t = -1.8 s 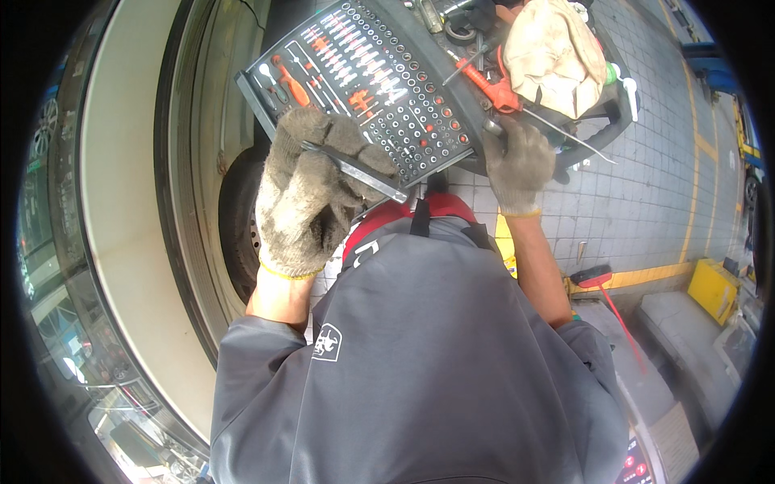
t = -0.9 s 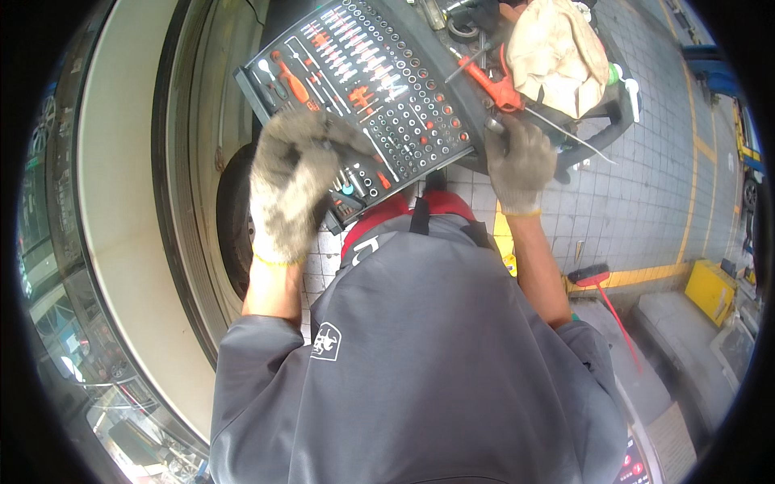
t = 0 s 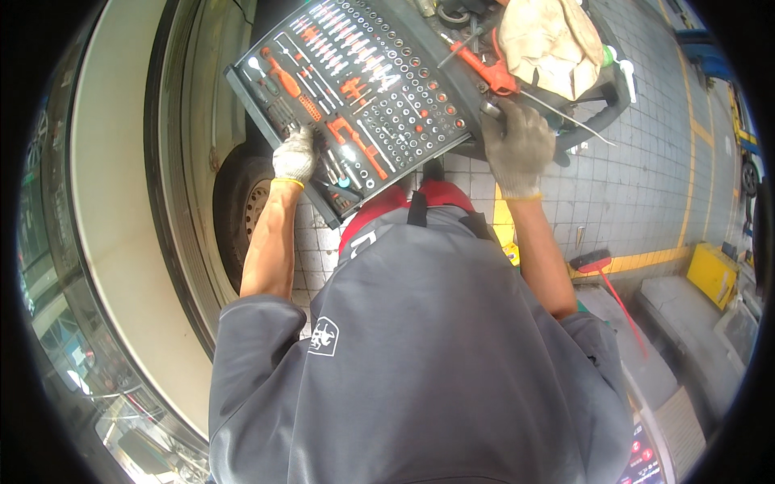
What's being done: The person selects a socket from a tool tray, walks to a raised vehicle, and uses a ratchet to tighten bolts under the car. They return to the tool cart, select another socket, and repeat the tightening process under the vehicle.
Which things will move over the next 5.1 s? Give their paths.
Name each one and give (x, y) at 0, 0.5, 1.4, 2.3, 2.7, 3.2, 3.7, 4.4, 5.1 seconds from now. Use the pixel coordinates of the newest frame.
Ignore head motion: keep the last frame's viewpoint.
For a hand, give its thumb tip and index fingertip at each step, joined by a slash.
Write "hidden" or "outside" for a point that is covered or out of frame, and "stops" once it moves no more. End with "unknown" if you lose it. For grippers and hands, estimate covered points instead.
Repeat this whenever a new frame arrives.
chrome ratchet wrench: (490, 110) (491, 111) (492, 112) (492, 110) (498, 115) (518, 136) (567, 260) (595, 263) (648, 263)
grey drawer with sockets and orange tools: (349, 99) (349, 99) (349, 99) (349, 99) (345, 101) (348, 99) (329, 94) (315, 115) hidden
left hand: (313, 145)/(308, 132) (311, 141)/(311, 135) (319, 148)/(319, 138) (316, 169)/(309, 145) (318, 170)/(289, 158) (300, 172)/(284, 159) (311, 176)/(285, 178) (332, 172)/(332, 182) (596, 140)/(589, 138)
right hand: (489, 110)/(501, 102) (488, 112)/(502, 103) (488, 112)/(502, 103) (491, 112)/(504, 105) (495, 117)/(506, 106) (514, 146)/(527, 135) (568, 261)/(565, 260) (599, 263)/(594, 263) (653, 263)/(643, 262)

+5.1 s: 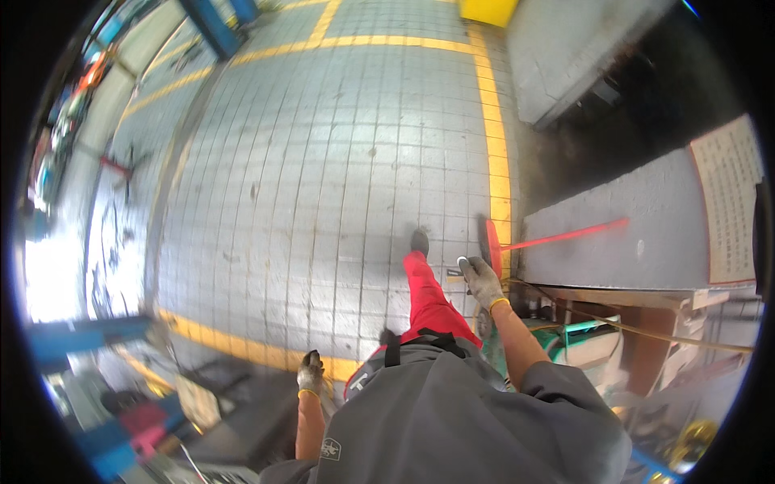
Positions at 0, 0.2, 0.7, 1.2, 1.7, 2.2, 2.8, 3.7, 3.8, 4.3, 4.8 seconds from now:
chrome ratchet wrench: (463, 263) (463, 199) (440, 93) (469, 157) outside outside outside outside outside outside outside
left hand: (315, 355)/(317, 352) (309, 307)/(314, 303) (311, 201)/(309, 209) (317, 54)/(313, 62) (364, 25)/(361, 32) outside/(364, 5) outside outside outside outside outside
right hand: (460, 262)/(463, 266) (465, 195)/(465, 204) (441, 89)/(445, 103) (466, 151)/(464, 162) outside outside/(457, 1) outside outside outside outside outside

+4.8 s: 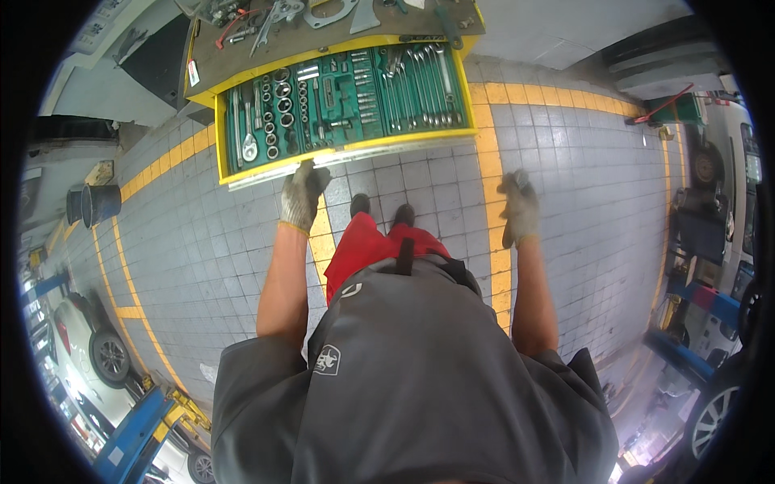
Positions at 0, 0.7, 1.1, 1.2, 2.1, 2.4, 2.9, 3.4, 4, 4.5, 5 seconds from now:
chrome ratchet wrench: (521, 179) (483, 129) (482, 130) (482, 129) hidden hidden hidden hidden (466, 113) stops
yellow drawer with green tool tray: (343, 104) (348, 143) (367, 128) stops
small chrome bit socket: hidden hidden (371, 150) (371, 150) (371, 150) (369, 147) (366, 143) (380, 138) (400, 132) (437, 107) (419, 80)
left hand: (327, 173)/(316, 164) (316, 224)/(324, 236) (352, 206)/(352, 197) (355, 201)/(355, 189) (371, 197)/(364, 169) (365, 192)/(362, 168) (355, 180)/(355, 168) (357, 171)/(355, 164) (365, 148)/(363, 148) (377, 149)/(374, 135) (405, 158)/(384, 91)
right hand: (505, 176)/(506, 179) (468, 129)/(481, 136) (467, 130)/(478, 139) (466, 130)/(477, 139) (467, 125)/(477, 133) (466, 123)/(476, 130) (464, 120)/(471, 125) (461, 120)/(471, 122) (456, 113)/(465, 121) (451, 110)/(464, 117) (452, 106)/(465, 117)

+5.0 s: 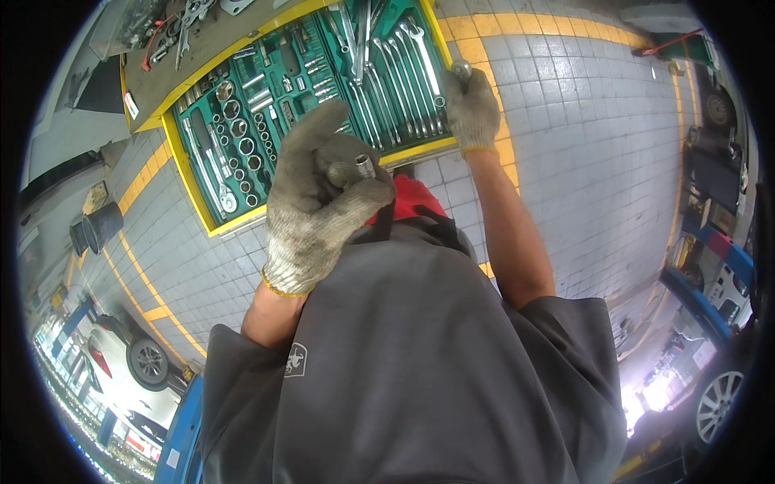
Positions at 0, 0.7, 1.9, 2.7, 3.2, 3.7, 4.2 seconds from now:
chrome ratchet wrench: (461, 69) (537, 91) (632, 282) (641, 292) (696, 273) (694, 300) (687, 327)
yellow drawer with green tool tray: (308, 109) (332, 118) hidden hidden hidden hidden hidden
small chrome bit socket: (363, 166) (438, 218) hidden hidden hidden (704, 310) hidden
left hand: (385, 194)/(339, 103) (413, 199)/(422, 179) (529, 184)/(528, 180) (666, 215)/(662, 212) (701, 269)/(698, 269) (697, 302)/(695, 303) (688, 330)/(686, 331)
right hand: (443, 72)/(461, 79) (519, 91)/(522, 91) (632, 280)/(624, 283) (643, 293)/(636, 294) (696, 278)/(695, 275) (696, 302)/(694, 297) (687, 329)/(687, 324)

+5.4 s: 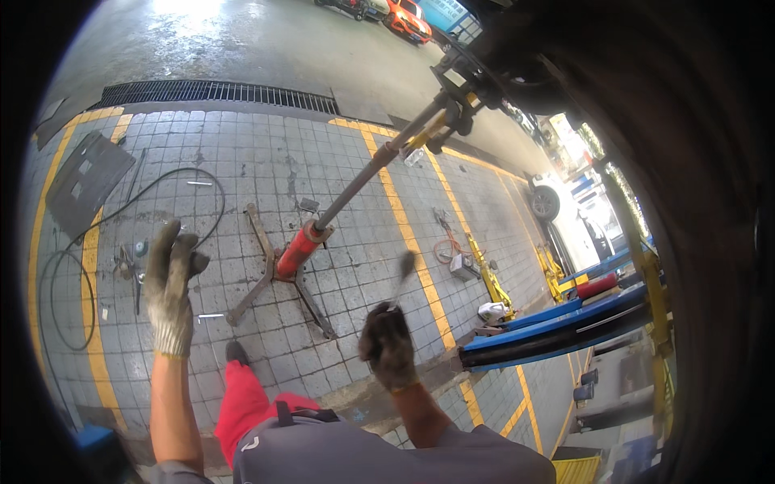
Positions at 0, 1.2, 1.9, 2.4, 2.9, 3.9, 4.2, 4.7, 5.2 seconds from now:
chrome ratchet wrench: (398, 290) (423, 194) (444, 209) hidden hidden (438, 213) stops
left hand: (179, 244)/(176, 225) outside outside outside outside outside stops
right hand: (387, 313)/(372, 323) (417, 179)/(415, 181) (426, 198)/(425, 202) (430, 217)/(430, 222) (435, 215)/(438, 226) (431, 203)/(427, 208) (431, 205)/(426, 209) (431, 204)/(424, 207) (427, 213)/(427, 217)

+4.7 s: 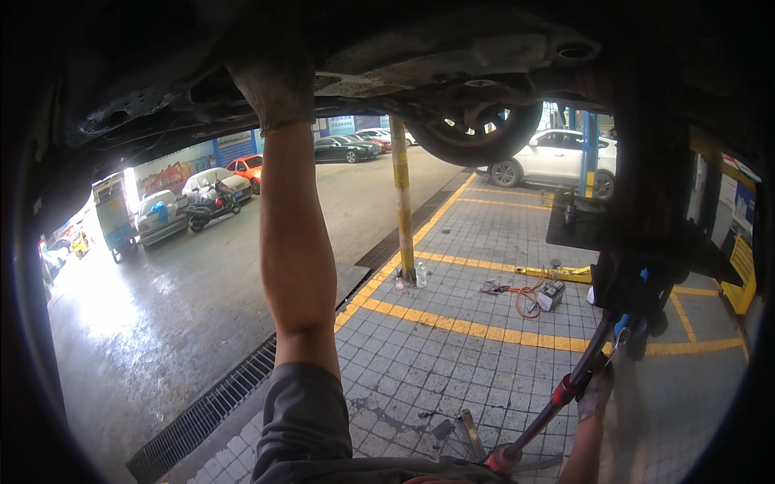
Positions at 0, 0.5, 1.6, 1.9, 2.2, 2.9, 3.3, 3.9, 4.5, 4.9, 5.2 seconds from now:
left hand: (282, 11)/outside (280, 6)/outside (282, 24)/(261, 22) (317, 19)/(291, 4) (330, 23)/(312, 9) (334, 25)/(321, 13) (336, 24)/(321, 11) (354, 30)/(324, 11) (333, 26)/(311, 11) (324, 24)/(302, 10) (317, 23)/(296, 10)
right hand: (603, 352)/(595, 358) (606, 360)/(602, 359) (314, 47)/(324, 15) (337, 33)/outside (357, 61)/(337, 9) (362, 53)/(346, 6) (368, 66)/(360, 24) (384, 63)/(369, 20) (353, 61)/(337, 22) (347, 51)/(351, 30) (318, 49)/(326, 18)

